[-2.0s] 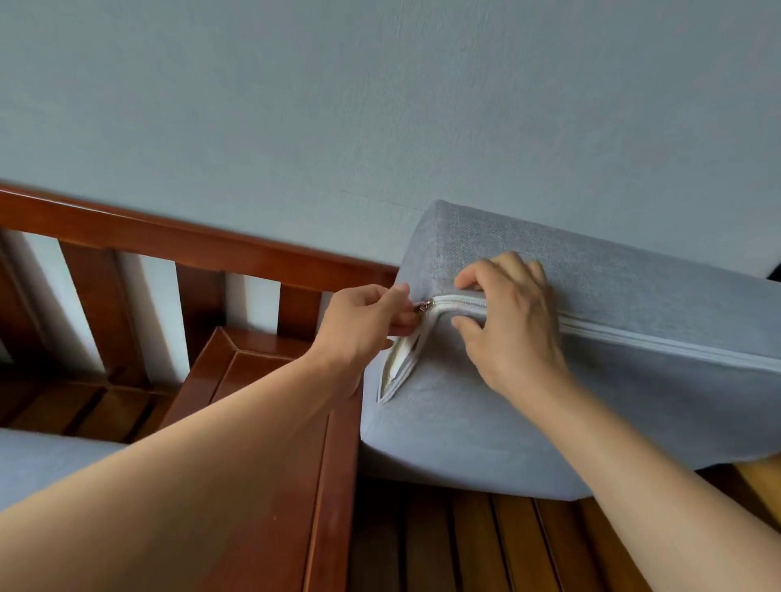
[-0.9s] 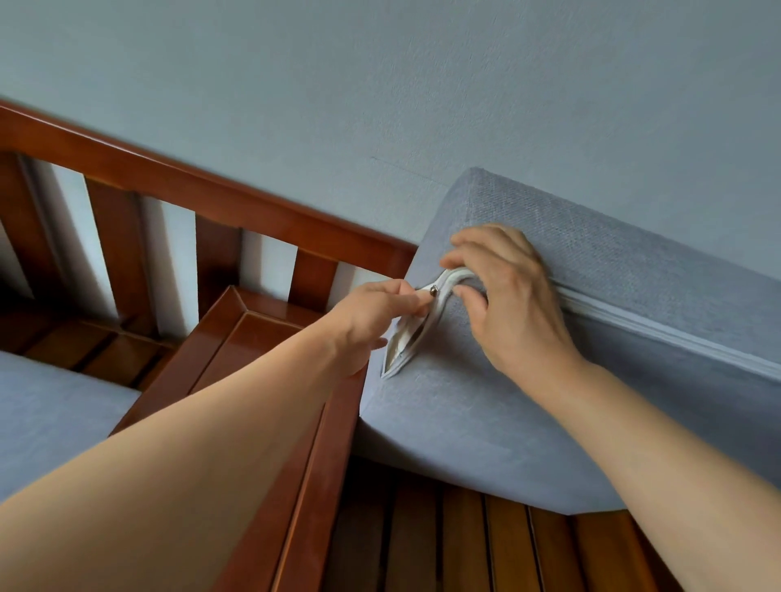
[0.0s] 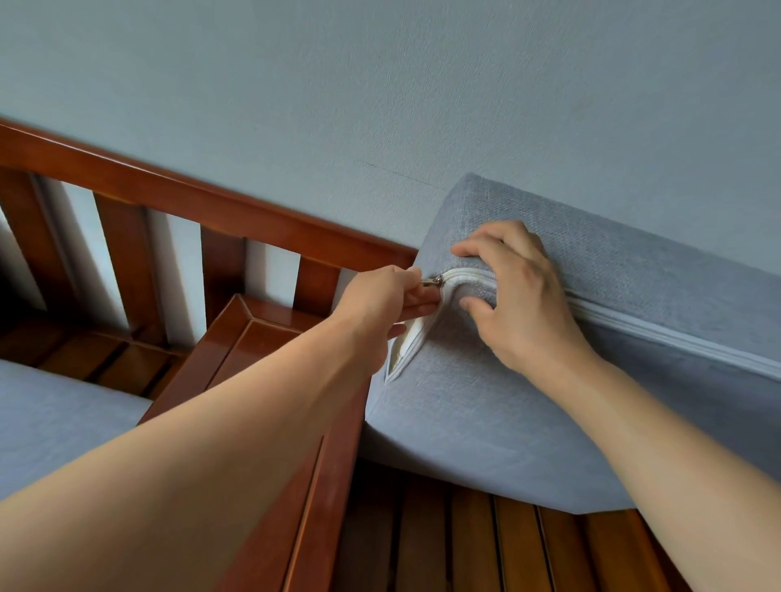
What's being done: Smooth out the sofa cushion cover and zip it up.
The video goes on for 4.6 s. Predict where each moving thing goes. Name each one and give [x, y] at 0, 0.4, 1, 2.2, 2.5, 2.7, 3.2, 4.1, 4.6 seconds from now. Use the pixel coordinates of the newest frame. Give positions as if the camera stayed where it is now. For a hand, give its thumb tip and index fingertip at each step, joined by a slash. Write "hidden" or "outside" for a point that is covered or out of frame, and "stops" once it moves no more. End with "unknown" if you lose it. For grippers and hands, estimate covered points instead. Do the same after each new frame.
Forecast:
grey sofa cushion: [574, 360] [580, 361] [591, 358] [586, 352] [586, 348] [583, 352] [581, 351] [517, 370] [526, 369]
left hand: [418, 271]/[420, 285] [430, 255]/[444, 289] [462, 270]/[455, 276] [390, 301]/[391, 317] [451, 269]/[444, 292] [446, 273]/[434, 285] [427, 302]/[421, 311] [395, 355]/[386, 367] [381, 374]/[371, 376]
right hand: [464, 303]/[460, 258] [467, 305]/[458, 257] [481, 302]/[459, 256] [458, 276]/[447, 260] [459, 274]/[448, 257] [452, 275]/[444, 259] [451, 275]/[447, 263] [429, 339]/[420, 318] [424, 375]/[416, 348]

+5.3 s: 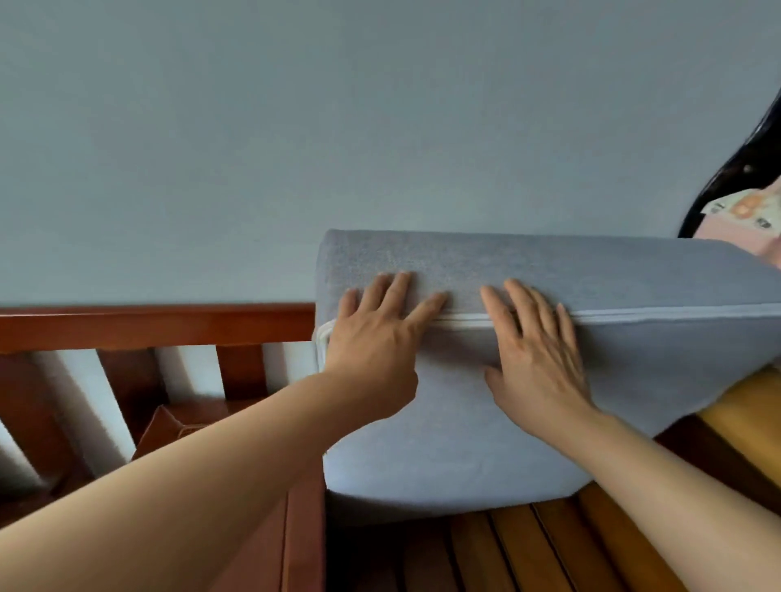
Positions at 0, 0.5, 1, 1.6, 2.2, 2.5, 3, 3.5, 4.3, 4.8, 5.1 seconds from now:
grey sofa cushion: [525, 360] [545, 364] [598, 393] outside outside outside outside outside outside outside outside
left hand: [412, 352]/[446, 275] [514, 345]/[533, 267] [599, 452]/[582, 390] outside outside outside outside outside outside outside outside
right hand: [497, 382]/[489, 297] [607, 346]/[603, 271] [681, 453]/[685, 358] outside outside outside outside outside outside outside outside

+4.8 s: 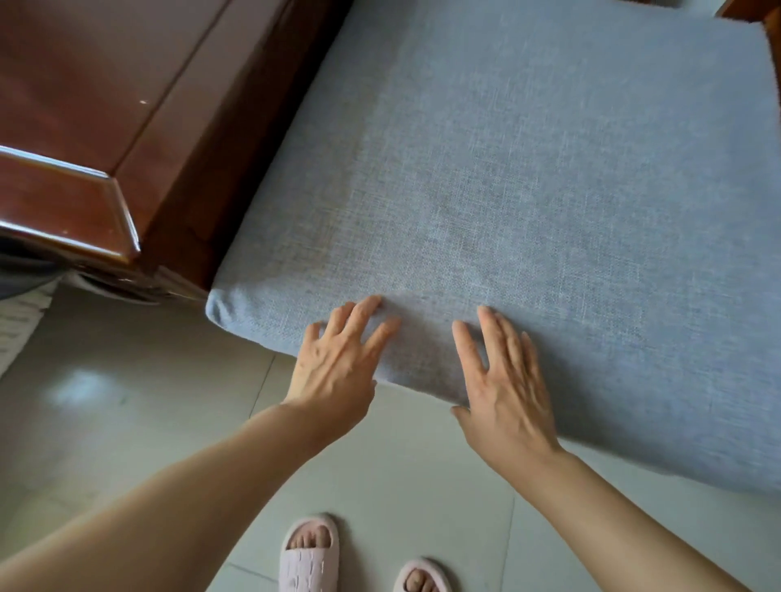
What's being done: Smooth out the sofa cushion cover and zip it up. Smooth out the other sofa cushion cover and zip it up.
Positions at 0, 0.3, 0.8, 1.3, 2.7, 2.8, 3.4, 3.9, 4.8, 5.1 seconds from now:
grey sofa cushion: [537, 214] [506, 214] [482, 227] [505, 224] [373, 333] stops
loose grey cushion cover: [22, 271] [22, 271] [22, 271] [22, 271] [22, 271] [22, 271] [22, 271] outside outside outside
left hand: [362, 389]/[386, 323] [295, 366]/[296, 303] [261, 392]/[283, 310] [260, 390]/[287, 311] outside outside outside outside outside outside
right hand: [459, 423]/[465, 334] [426, 402]/[397, 334] [384, 402]/[367, 318] [378, 403]/[372, 314] outside outside outside outside outside outside

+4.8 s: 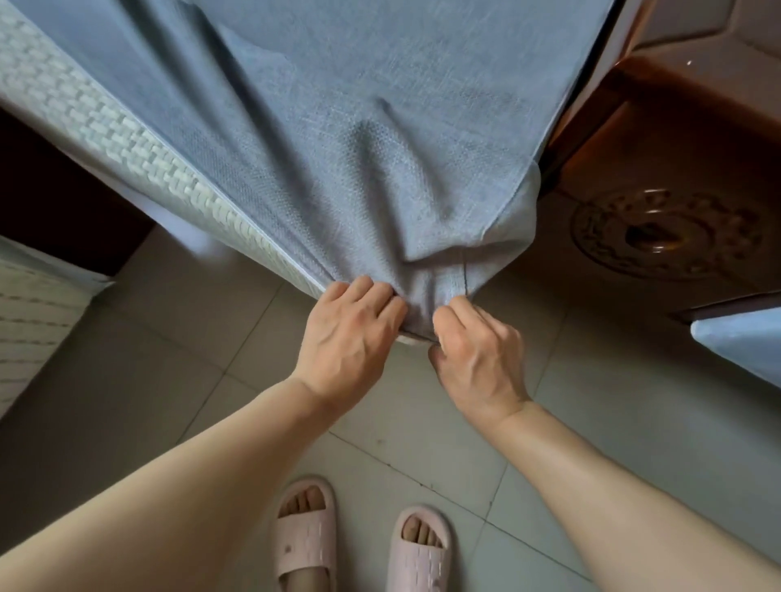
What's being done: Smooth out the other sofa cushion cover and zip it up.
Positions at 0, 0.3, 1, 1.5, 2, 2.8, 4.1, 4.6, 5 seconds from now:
loose grey cushion cover: [366, 110] [357, 132] [343, 42] [331, 35] [318, 68] [303, 76] [340, 18] [340, 20] [333, 48]
left hand: [381, 326]/[384, 330] [371, 340]/[371, 357] [311, 294]/[353, 218] [268, 229]/[332, 180] [137, 199]/[176, 156] [149, 168]/[186, 120] [174, 116]/[186, 119] [187, 115]/[201, 104] [209, 172]/[216, 118]
right hand: [454, 333]/[448, 340] [441, 355]/[430, 365] [430, 307]/[394, 226] [356, 268]/[346, 188] [229, 277]/[257, 186] [226, 206]/[224, 141] [258, 131]/[247, 146] [260, 136]/[257, 137] [274, 191]/[250, 142]

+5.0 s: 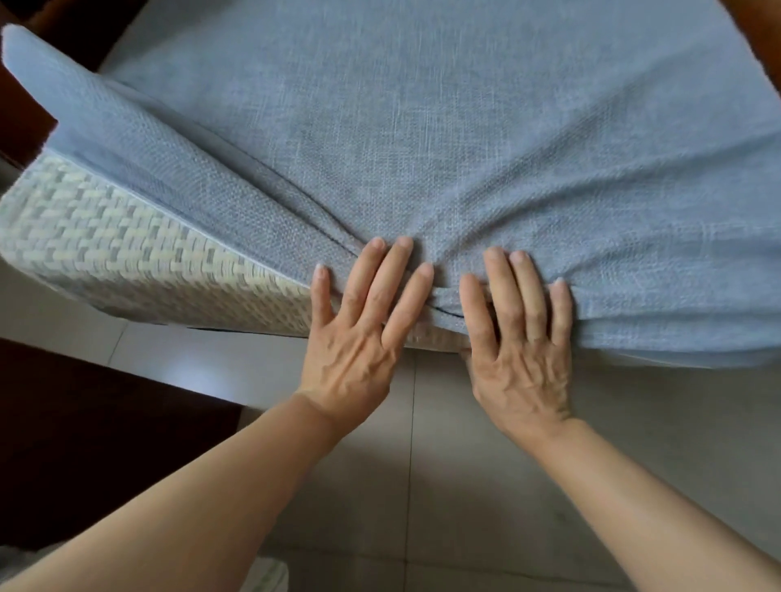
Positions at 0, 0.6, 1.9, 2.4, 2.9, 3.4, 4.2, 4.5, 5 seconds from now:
loose grey cushion cover: [421, 140] [420, 162] outside outside outside [426, 8] [431, 90] [449, 86] [454, 47]
left hand: [378, 326]/[419, 257] [400, 321]/[448, 301] [345, 109]/[396, 17] [358, 233]/[391, 163] [358, 202]/[366, 101] [371, 244]/[363, 135] [398, 245]/[408, 183] [372, 231]/[413, 195] [365, 196]/[407, 134]
right hand: [486, 314]/[476, 269] [455, 322]/[440, 307] [530, 111]/[499, 12] [535, 160]/[494, 155] [507, 184]/[449, 133] [449, 211]/[416, 143] [463, 240]/[441, 193] [458, 225]/[429, 203] [495, 187]/[453, 140]

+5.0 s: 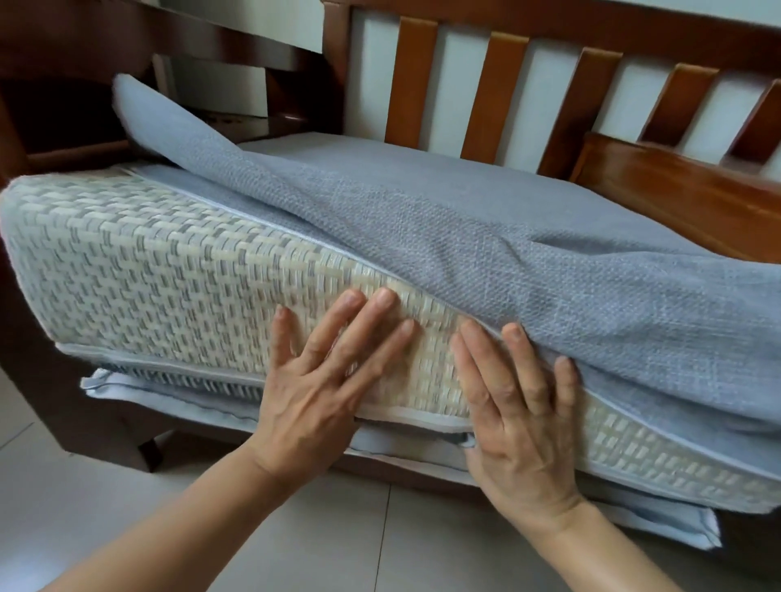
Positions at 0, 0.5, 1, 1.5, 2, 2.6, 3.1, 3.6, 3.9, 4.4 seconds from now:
sofa cushion with woven side: [390, 305] [390, 305] [390, 305] outside outside outside outside outside outside outside
loose grey cushion cover: [470, 238] [529, 28] outside outside outside outside outside outside outside outside
left hand: [341, 374]/[409, 310] [369, 210]/[459, 80] outside outside outside outside outside outside outside outside
right hand: [507, 391]/[465, 326] [576, 185]/[537, 82] outside outside outside outside outside outside outside outside

